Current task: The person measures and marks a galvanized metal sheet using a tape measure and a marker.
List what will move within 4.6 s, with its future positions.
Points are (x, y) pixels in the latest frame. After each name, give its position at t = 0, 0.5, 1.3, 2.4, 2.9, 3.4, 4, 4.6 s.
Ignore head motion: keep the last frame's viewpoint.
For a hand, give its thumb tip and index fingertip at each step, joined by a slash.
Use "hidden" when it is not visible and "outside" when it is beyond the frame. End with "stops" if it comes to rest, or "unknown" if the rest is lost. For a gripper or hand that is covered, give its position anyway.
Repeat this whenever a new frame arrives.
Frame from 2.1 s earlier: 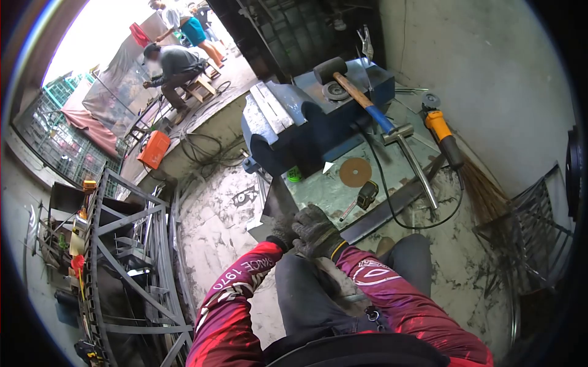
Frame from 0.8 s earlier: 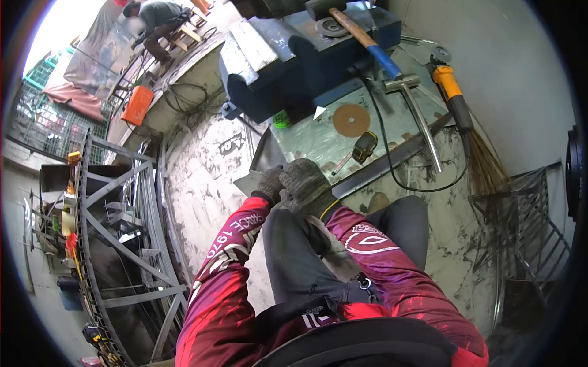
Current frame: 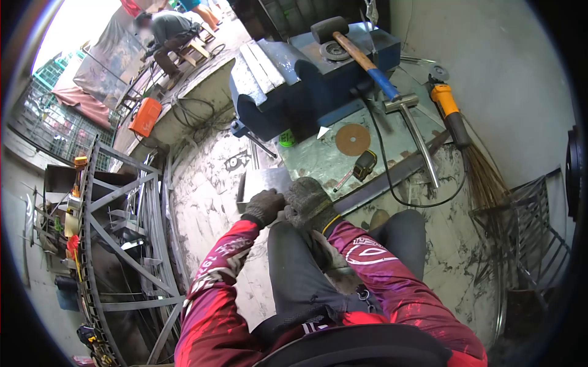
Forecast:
galvanized metal sheet piece: (266, 183) (215, 222) (356, 229) (348, 241) (328, 234) (332, 237) stops
left hand: (277, 207)/(280, 204) (200, 244)/(192, 238) (327, 264)/(331, 225) (330, 265)/(333, 231) (257, 219)/(282, 217) (263, 224)/(278, 227) (262, 221)/(279, 224) (255, 222)/(278, 222)
right hand: (288, 208)/(291, 199) (291, 260)/(302, 216) (375, 231)/(380, 199) (365, 252)/(374, 229) (368, 248)/(376, 224) (364, 246)/(375, 226) (361, 244)/(370, 227) (406, 214)/(399, 198)

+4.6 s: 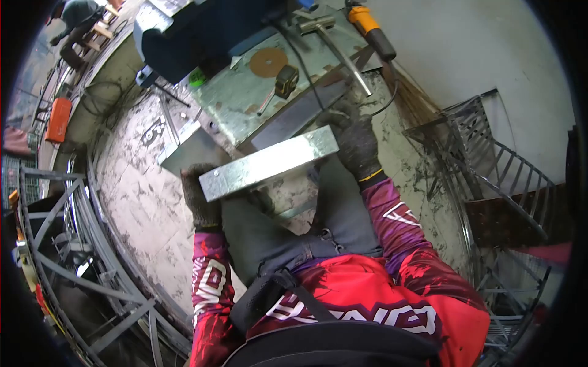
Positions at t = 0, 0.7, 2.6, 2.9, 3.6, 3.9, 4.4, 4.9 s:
yellow and black tape measure: (286, 81) (286, 81) (286, 81) (286, 81) (334, 159) (333, 214) (320, 215) (325, 218)
left hand: (181, 174)/(205, 168) (186, 171)/(210, 171) (84, 197)/(73, 175) (205, 169)/(190, 147) (290, 209)/(279, 184) (319, 215)/(308, 188) (310, 220)/(298, 193) (289, 226)/(285, 204)
right hand: (345, 121)/(332, 109) (344, 114)/(328, 112) (482, 73)/(458, 36) (345, 87)/(328, 66) (327, 159)/(334, 141) (328, 217)/(330, 204) (323, 223)/(310, 205) (326, 216)/(319, 203)

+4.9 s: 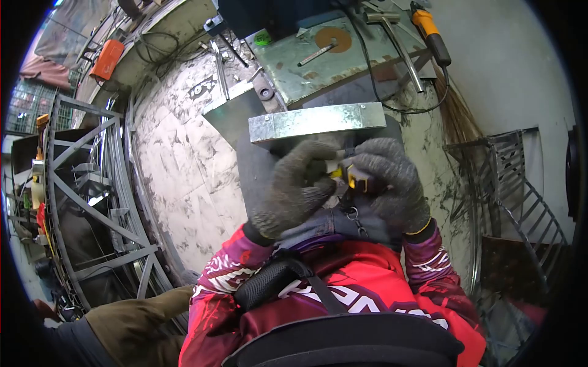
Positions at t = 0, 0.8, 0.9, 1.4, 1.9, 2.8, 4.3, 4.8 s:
galvanized metal sheet piece: (317, 122) (317, 124) (316, 123) (316, 123) (317, 123) (322, 123) (324, 120) (332, 118)
yellow and black tape measure: (362, 180) (405, 122) stops
left hand: (326, 180)/(328, 157) (250, 129)/(250, 124) (249, 127)/(249, 122) (250, 131)/(249, 127) (252, 132)/(250, 128) (261, 132)/(259, 127) (280, 131)/(276, 127) (291, 127)/(291, 120)
right hand: (363, 178)/(362, 160) (406, 122)/(409, 108) (401, 122)/(402, 106) (402, 126)/(396, 106) (402, 128)/(396, 105) (401, 128)/(388, 109) (403, 128)/(387, 112) (401, 127)/(388, 105)

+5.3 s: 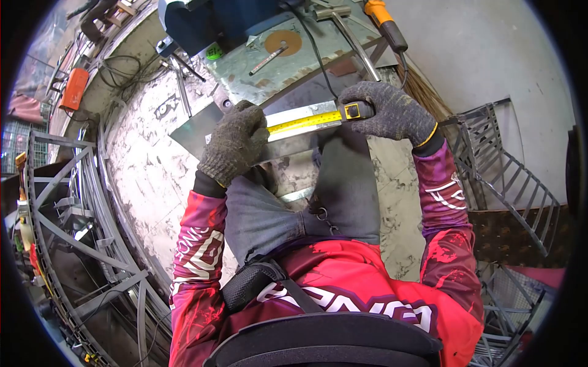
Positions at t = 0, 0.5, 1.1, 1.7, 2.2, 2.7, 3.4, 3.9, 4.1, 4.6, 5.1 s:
yellow and black tape measure: (356, 111) (357, 109) (360, 108) (362, 108) (358, 113) (359, 113) (356, 113) (304, 124) stops
white marker pen: (267, 60) (267, 60) (267, 60) (267, 60) (267, 60) (267, 60) (267, 60) (267, 60) (267, 60) (260, 61) (256, 51)
right hand: (354, 125)/(346, 99) (355, 127)/(350, 95) (354, 125)/(352, 102) (355, 124)/(353, 104) (353, 129)/(348, 107) (355, 131)/(351, 102) (312, 53)/(310, 42) (272, 67)/(265, 60) (269, 60)/(262, 50) (275, 65)/(268, 55) (264, 58)/(265, 52)

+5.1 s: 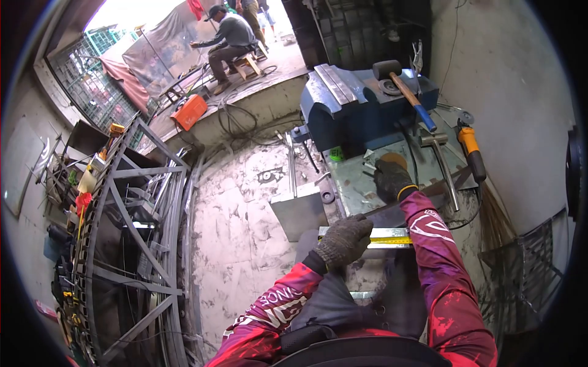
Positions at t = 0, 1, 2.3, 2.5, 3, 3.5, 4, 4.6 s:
yellow and black tape measure: (397, 240) (403, 240) (430, 236) (430, 238) (426, 242) stops
white marker pen: (371, 167) (381, 148) (437, 240) (436, 241) stops
left hand: (367, 238)/(365, 235) (367, 238)/(365, 235) (365, 237)/(362, 234) (366, 238)/(362, 235) (366, 239)/(363, 236) (343, 240)/(345, 232) (328, 237)/(325, 233) (333, 235)/(332, 231)
right hand: (376, 175)/(377, 169) (376, 155)/(378, 150) (427, 243)/(433, 227) (427, 250)/(430, 228) (427, 249)/(426, 236) (427, 249)/(425, 235) (429, 246)/(425, 233) (424, 246)/(425, 234)

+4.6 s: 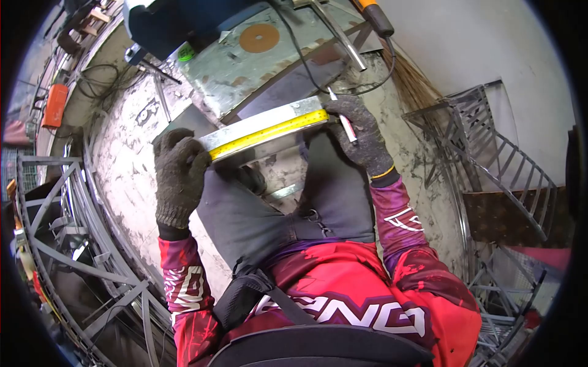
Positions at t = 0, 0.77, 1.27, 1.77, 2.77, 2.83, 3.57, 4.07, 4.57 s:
galvanized metal sheet piece: (262, 127) (244, 132) (226, 141) (237, 138) (245, 136) (245, 135) (247, 133) (253, 132) (256, 130)
yellow and black tape measure: (328, 116) (254, 138) (237, 145) (244, 143) (333, 113) (333, 113) (244, 144) (327, 109) (331, 109)
white marker pen: (344, 117) (285, 106) (276, 123) (281, 122) (297, 135) (295, 138) (299, 142) (302, 154) (303, 156)
left hand: (201, 155)/(198, 151) (221, 148)/(217, 141) (180, 157)/(182, 151) (190, 162)/(189, 162) (195, 161)/(192, 156) (196, 162)/(192, 157) (197, 165)/(193, 158) (195, 162)/(192, 160) (196, 161)/(194, 158)
right hand: (333, 124)/(328, 107) (276, 119)/(269, 94) (264, 133)/(260, 114) (266, 132)/(263, 112) (269, 141)/(268, 127) (269, 144)/(268, 129) (270, 151)/(269, 135) (275, 160)/(271, 146) (277, 163)/(269, 147)

